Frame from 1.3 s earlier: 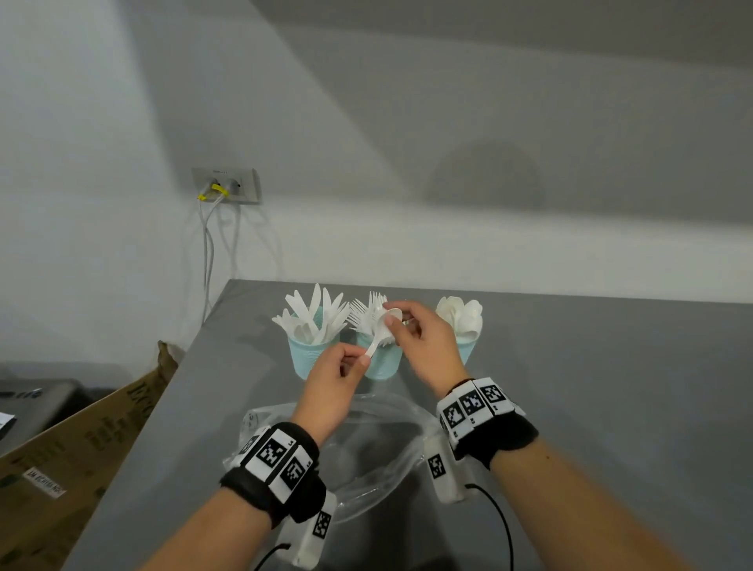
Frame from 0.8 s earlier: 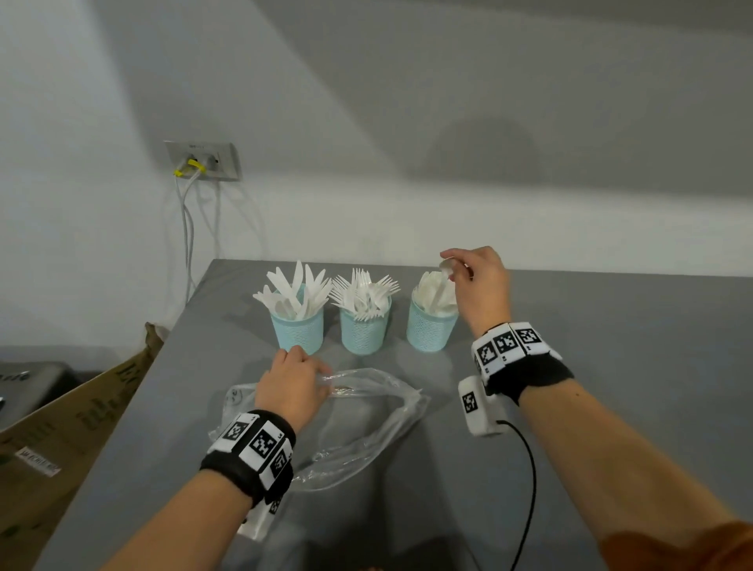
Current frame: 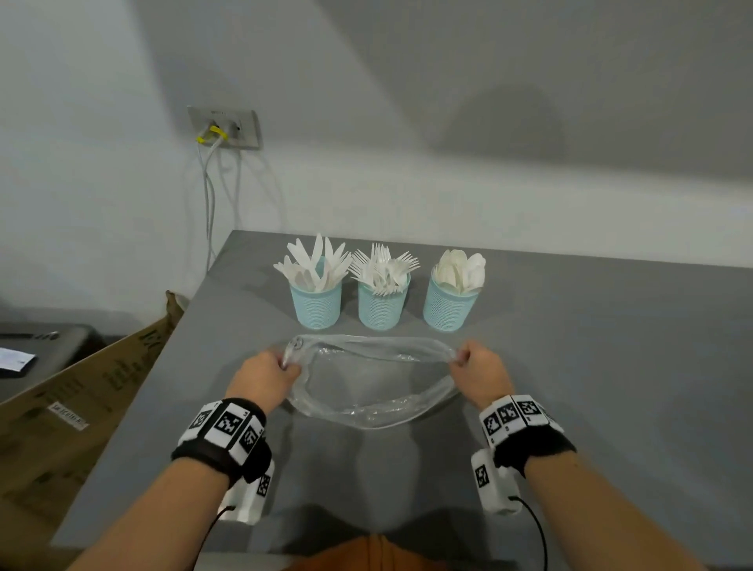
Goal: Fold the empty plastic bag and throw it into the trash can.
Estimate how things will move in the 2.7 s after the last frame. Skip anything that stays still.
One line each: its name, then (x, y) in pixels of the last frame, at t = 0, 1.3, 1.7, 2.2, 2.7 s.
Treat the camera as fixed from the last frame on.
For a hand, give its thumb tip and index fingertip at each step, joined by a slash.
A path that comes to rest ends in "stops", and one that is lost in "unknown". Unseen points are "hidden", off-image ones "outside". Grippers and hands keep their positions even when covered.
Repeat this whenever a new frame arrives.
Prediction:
clear plastic bag: (371, 380) (357, 373) (354, 376) (345, 371) (325, 350)
left hand: (293, 365)/(284, 377) (281, 359)/(294, 332) (268, 387)/(290, 335) (285, 382)/(289, 344) (328, 350)/(313, 287)
right hand: (456, 362)/(459, 367) (455, 389)/(433, 348) (417, 385)/(435, 339) (418, 354)/(427, 349) (333, 427)/(321, 409)

